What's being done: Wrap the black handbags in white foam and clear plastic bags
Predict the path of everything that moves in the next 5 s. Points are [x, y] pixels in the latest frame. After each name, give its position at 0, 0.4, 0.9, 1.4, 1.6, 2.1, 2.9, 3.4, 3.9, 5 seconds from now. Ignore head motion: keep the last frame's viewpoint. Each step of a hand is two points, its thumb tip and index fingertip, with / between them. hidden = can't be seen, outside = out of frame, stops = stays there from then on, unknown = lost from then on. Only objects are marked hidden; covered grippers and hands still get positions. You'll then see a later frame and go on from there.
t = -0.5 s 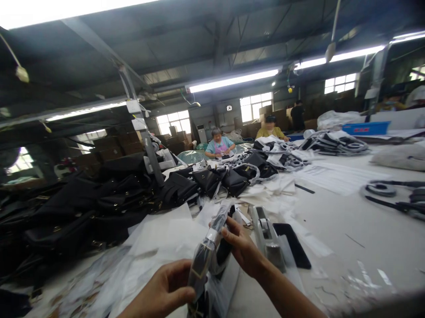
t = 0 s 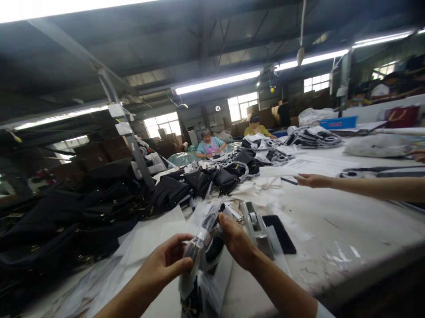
black handbag wrapped in foam: [209, 274] [211, 278] [211, 268] [213, 273] [210, 278] [198, 292] [194, 300] [255, 235] [302, 186] [311, 193]
left hand: [195, 258]/[196, 241] [202, 231]/[207, 231] [201, 227]/[206, 229] [181, 216]/[185, 208] [180, 224]/[187, 211] [159, 242]/[170, 223] [146, 276]/[160, 239] unknown
right hand: [222, 212]/[208, 218] [215, 218]/[204, 224] [216, 216]/[207, 202] [213, 214]/[203, 200] [188, 242]/[173, 212] [180, 263]/[160, 231] [207, 243]/[201, 229] [271, 287]/[262, 282] [366, 239]/[356, 231] [320, 195]/[324, 196]

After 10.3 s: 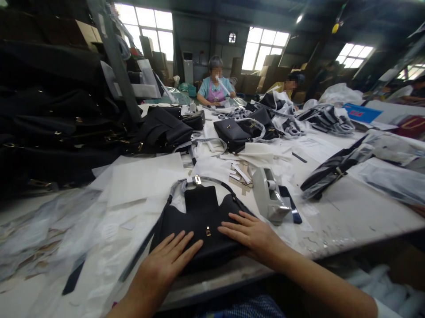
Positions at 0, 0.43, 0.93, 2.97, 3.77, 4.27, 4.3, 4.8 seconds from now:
black handbag with gold clasp: [205, 228] [206, 226] [207, 224] hidden [203, 240] [204, 244] [204, 245] [204, 235]
wide white foam sheet: hidden hidden hidden [217, 134] [202, 234] [201, 238] [201, 239] [204, 232]
left hand: [181, 258]/[200, 243] [182, 259]/[199, 234] [190, 247]/[206, 232] unknown
right hand: [238, 244]/[218, 229] [237, 244]/[222, 231] [228, 238]/[213, 230] [222, 162]/[216, 155] [206, 266]/[194, 251] [199, 277]/[192, 256] [199, 279]/[192, 256] [210, 279]/[197, 251]

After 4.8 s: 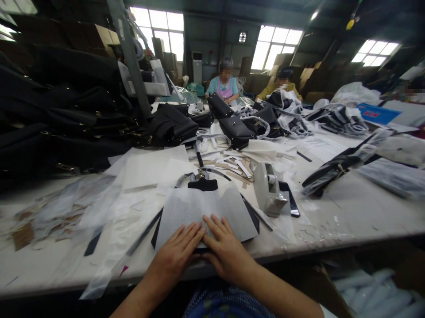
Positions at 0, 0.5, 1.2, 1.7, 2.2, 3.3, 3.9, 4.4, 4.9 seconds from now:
left hand: [197, 249]/[205, 229] [191, 248]/[207, 236] [201, 248]/[210, 235] [206, 228]/[202, 241] [201, 231]/[196, 241] [190, 246]/[207, 228] [191, 243]/[210, 225] [191, 244]/[207, 227] [193, 241]/[203, 224]
right hand: [208, 255]/[197, 230] [230, 241]/[215, 230] [219, 233]/[211, 233] [215, 228]/[218, 234] unknown

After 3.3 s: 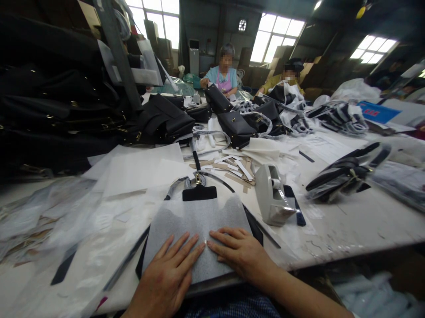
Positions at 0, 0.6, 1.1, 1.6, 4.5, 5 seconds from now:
black handbag with gold clasp: [199, 237] [199, 238] [194, 238] [198, 238] [200, 213] [203, 228]
wide white foam sheet: [199, 234] [199, 234] [195, 233] [198, 237] [201, 217] [202, 230]
left hand: [184, 268]/[205, 247] [185, 265]/[208, 243] [185, 267]/[204, 246] [187, 262]/[200, 241] [191, 220]/[196, 210] [198, 251]/[197, 224]
right hand: [218, 260]/[208, 244] [216, 260]/[207, 245] [217, 257]/[203, 241] [218, 256]/[206, 236] [212, 205]/[206, 208] [214, 241]/[206, 218]

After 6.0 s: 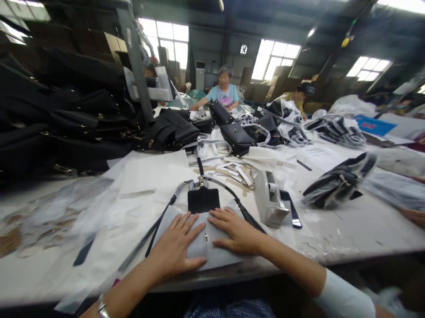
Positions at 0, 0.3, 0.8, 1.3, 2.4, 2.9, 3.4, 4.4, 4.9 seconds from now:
wide white foam sheet: [206, 238] [211, 236] [209, 247] [212, 252] [211, 254] [211, 250] [211, 250] [229, 231] [229, 231]
left hand: [203, 261]/[206, 224] [202, 263]/[205, 225] [203, 263]/[206, 227] [202, 260]/[206, 237] [204, 262]/[211, 246] stops
right hand: [212, 239]/[207, 216] [208, 193]/[206, 181] [218, 228]/[202, 227] [215, 234]/[204, 230] [214, 239]/[205, 236] [209, 239]/[205, 240] [210, 238]/[207, 238] [249, 171]/[245, 171] [261, 156]/[262, 153]

